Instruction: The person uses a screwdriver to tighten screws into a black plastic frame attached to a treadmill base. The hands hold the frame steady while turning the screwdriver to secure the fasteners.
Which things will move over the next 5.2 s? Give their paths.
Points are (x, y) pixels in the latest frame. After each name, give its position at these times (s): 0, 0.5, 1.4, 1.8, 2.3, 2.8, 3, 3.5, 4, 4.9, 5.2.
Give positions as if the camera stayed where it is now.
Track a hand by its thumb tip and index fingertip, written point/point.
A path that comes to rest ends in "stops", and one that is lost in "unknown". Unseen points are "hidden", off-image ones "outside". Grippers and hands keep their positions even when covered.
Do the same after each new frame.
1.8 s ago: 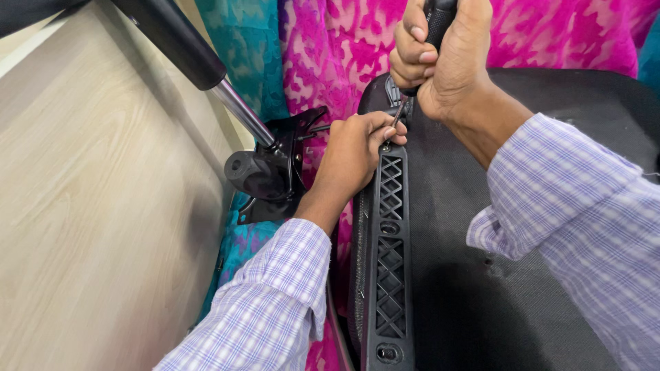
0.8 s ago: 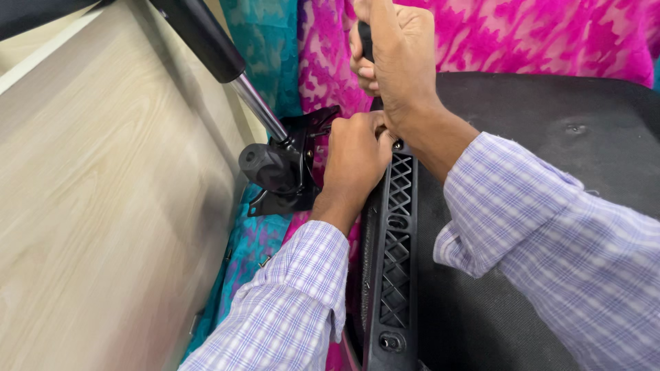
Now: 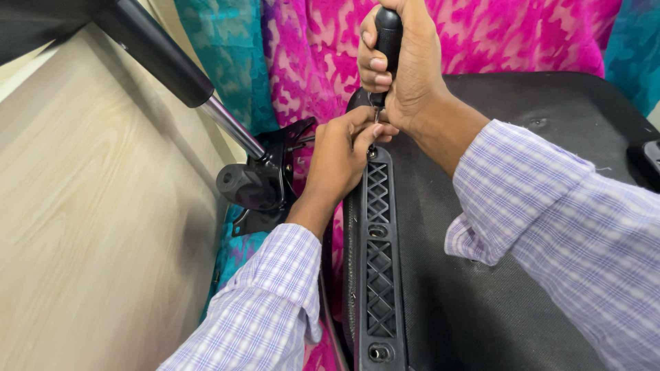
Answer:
black-handled screwdriver: (383, 74) (394, 73) (392, 70) (387, 68) (392, 67) (484, 87) (471, 151) (414, 142) (394, 132) (396, 124) (388, 125)
left hand: (377, 125)/(386, 121) (376, 125)/(388, 126) (375, 124)/(387, 128) (373, 125)/(382, 122) (372, 131)/(374, 123) (365, 155)/(344, 133) (359, 156)/(351, 163) (366, 137)/(370, 156) (365, 135)/(366, 159) stops
right hand: outside/(376, 41) outside/(394, 18) outside/(397, 23) outside/(390, 5) outside/(438, 20) (448, 44)/(461, 52) (422, 122)/(429, 131) (386, 156)/(398, 151) (375, 156)/(380, 139) (382, 147)/(383, 137) (378, 152)/(379, 133)

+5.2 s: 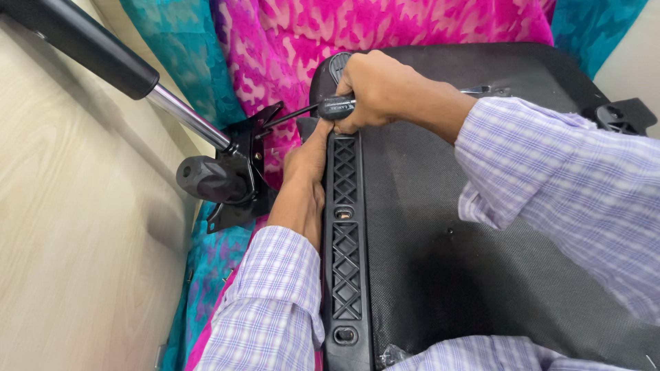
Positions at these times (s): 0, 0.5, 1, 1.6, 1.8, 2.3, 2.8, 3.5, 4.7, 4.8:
black-handled screwdriver: (353, 105) (345, 104) (393, 33) (355, 35) (347, 32) (348, 38) (341, 31) (341, 37) (336, 30) (330, 40)
small metal screw: (335, 132) (335, 132) (335, 132) (335, 132) (337, 127) (339, 128) (338, 128) (338, 128) (343, 120) (342, 121)
left hand: (331, 113)/(333, 145) (323, 115)/(332, 140) (323, 120)/(337, 140) (323, 118)/(337, 141) (322, 117)/(336, 139) (324, 117)/(336, 138) (326, 118)/(335, 144) (325, 117)/(337, 140) (329, 111)/(337, 132) (329, 110)/(338, 131)
right hand: (345, 133)/(345, 114) (341, 132)/(341, 118) outside outside outside outside outside outside (326, 29)/outside (334, 39)/(310, 18)

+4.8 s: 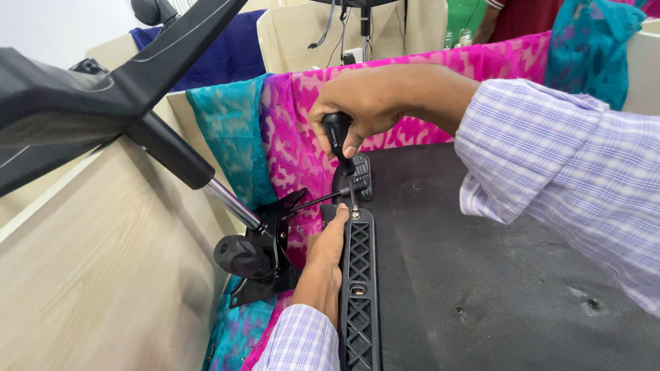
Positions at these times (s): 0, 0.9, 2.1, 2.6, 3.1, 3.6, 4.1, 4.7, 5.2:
black-handled screwdriver: (345, 157) (371, 155) (352, 153) (350, 158) (348, 161) (348, 157) (354, 154) (351, 157) (351, 160)
right hand: (348, 156)/(331, 142) (367, 140)/(387, 130) (341, 140)/(352, 124) (338, 137)/(325, 130) (344, 136)/(325, 130) (342, 133)/(318, 113) (333, 131)/(319, 99) (325, 127)/(326, 121) (346, 134)/(340, 124)

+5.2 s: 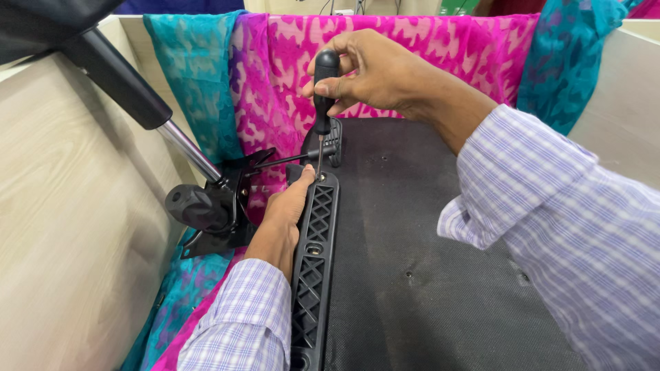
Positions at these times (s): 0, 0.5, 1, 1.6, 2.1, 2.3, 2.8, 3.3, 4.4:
black-handled screwdriver: (323, 115) (327, 110) (328, 105) (316, 111) (326, 110) (322, 110) (323, 111) (330, 113) (404, 159)
left hand: (312, 166)/(321, 186) (312, 167)/(319, 187) (312, 168)/(318, 187) (314, 169)/(319, 187) (313, 169)/(319, 187) (313, 169)/(319, 188) (311, 169)/(317, 188) (312, 169)/(319, 187) (320, 176)/(321, 201)
right hand: (319, 85)/(315, 75) (321, 81)/(335, 52) (321, 73)/(342, 58) (316, 80)/(296, 61) (307, 75)/(330, 67) (310, 88)/(320, 76) (314, 78)/(312, 71) (339, 87)/(319, 77) (440, 119)/(446, 123)

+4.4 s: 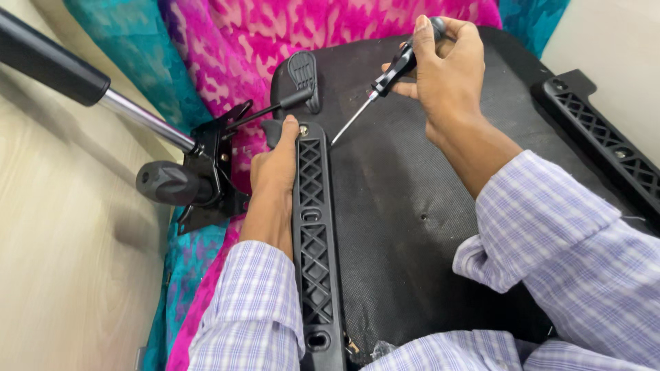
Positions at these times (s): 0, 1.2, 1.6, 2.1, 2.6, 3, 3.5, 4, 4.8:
black-handled screwdriver: (387, 80) (301, 21) (297, 5) (295, 17) (295, 20) (289, 19) (288, 20) (297, 18) (300, 16)
small metal screw: (303, 130) (303, 130) (303, 130) (303, 130) (296, 113) stops
left hand: (294, 117)/(302, 146) (295, 106)/(307, 130) (293, 101)/(305, 125) (288, 100)/(301, 122) (283, 100)/(298, 127) stops
right hand: (423, 20)/(430, 24) outside outside outside outside outside outside outside outside

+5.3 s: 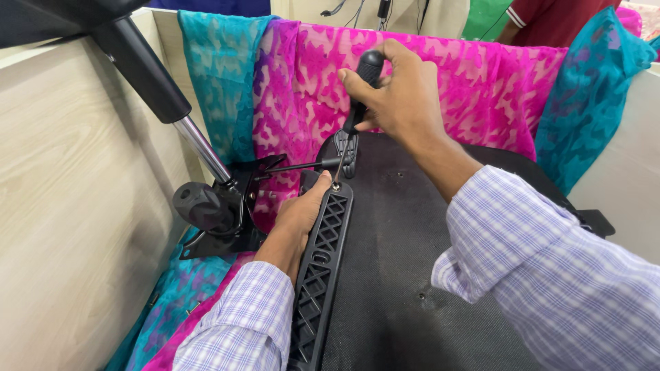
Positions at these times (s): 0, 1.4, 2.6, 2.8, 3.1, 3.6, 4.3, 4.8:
right hand: (347, 74)/(365, 72) (372, 87)/(360, 70) (358, 77)/(376, 65) (359, 79)/(379, 64) (360, 78)/(378, 67) (361, 78)/(380, 69) (362, 90)/(346, 70) (359, 86)/(354, 60)

